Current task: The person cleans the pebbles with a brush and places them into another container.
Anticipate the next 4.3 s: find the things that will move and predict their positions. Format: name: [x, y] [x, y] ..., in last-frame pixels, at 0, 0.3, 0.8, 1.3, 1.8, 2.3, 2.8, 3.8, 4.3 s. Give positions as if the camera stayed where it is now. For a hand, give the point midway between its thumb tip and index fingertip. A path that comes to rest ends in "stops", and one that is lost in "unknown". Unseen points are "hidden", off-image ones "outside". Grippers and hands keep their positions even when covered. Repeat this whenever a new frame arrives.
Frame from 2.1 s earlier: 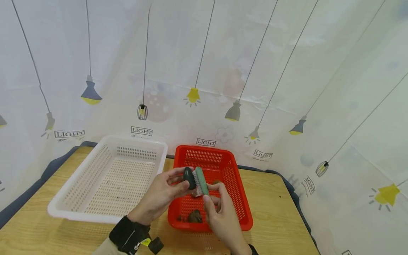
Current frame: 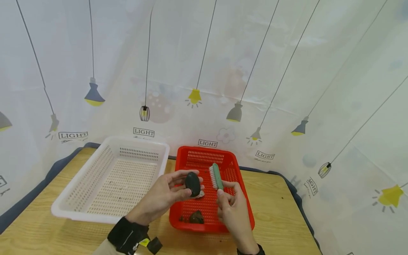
green scrub brush: [216, 177] [218, 177] [218, 177] [220, 176] [221, 176] [222, 176] [223, 176] [225, 175] [227, 174]
smooth black oval pebble: [193, 184] [192, 184] [177, 169] [162, 156] [150, 151] [151, 159] [146, 175] [145, 182] [145, 182]
left hand: [196, 178] [196, 178] [182, 165] [168, 154] [158, 152] [156, 160] [152, 175] [166, 164] [195, 176]
right hand: [218, 182] [220, 182] [221, 181] [222, 181] [223, 181] [224, 181] [225, 181] [227, 180] [229, 179]

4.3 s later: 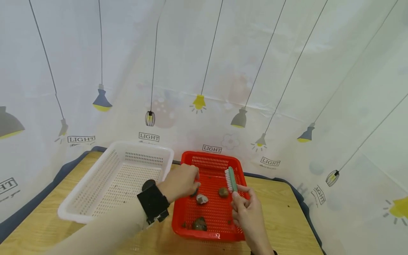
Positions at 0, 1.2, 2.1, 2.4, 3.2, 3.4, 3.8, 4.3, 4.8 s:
green scrub brush: [231, 180] [237, 178] [238, 178] [238, 178] [218, 182] [211, 185] [209, 185] [210, 186] [214, 184]
light grey pebble: [201, 199] hidden hidden hidden [206, 179] [203, 180] [200, 184] stops
left hand: [199, 181] [210, 193] [209, 193] [213, 190] [209, 173] [207, 175] [204, 177] [205, 180] [202, 178]
right hand: [233, 185] [238, 184] [239, 184] [239, 184] [221, 188] [215, 190] [212, 191] [212, 191] [216, 190]

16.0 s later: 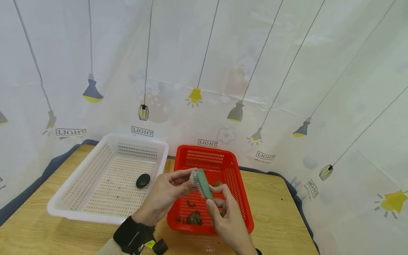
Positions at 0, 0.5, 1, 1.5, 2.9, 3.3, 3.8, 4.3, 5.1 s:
green scrub brush: [202, 184] [205, 182] [204, 182] [202, 184] [208, 181] [209, 182] [213, 184] [216, 184] [217, 183]
light grey pebble: [193, 178] [196, 181] [196, 184] [195, 182] [174, 169] [158, 160] [137, 158] [130, 161] hidden
left hand: [198, 173] [200, 174] [201, 176] [199, 176] [178, 164] [165, 159] [143, 156] [136, 160] [134, 173]
right hand: [207, 192] [209, 190] [207, 189] [206, 190] [212, 187] [213, 188] [216, 189] [220, 189] [221, 188]

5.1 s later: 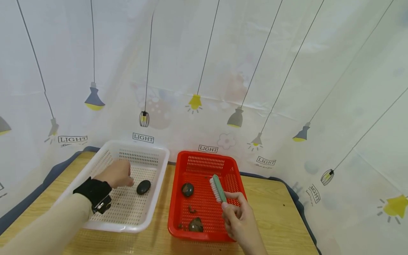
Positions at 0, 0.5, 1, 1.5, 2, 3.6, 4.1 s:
green scrub brush: [217, 188] [218, 189] [218, 189] [221, 187] [227, 184] [232, 183] [231, 183]
left hand: [134, 179] [130, 185] [147, 172] [184, 174] [204, 180] unknown
right hand: [221, 194] [222, 194] [222, 194] [224, 193] [230, 190] [236, 189] [235, 189]

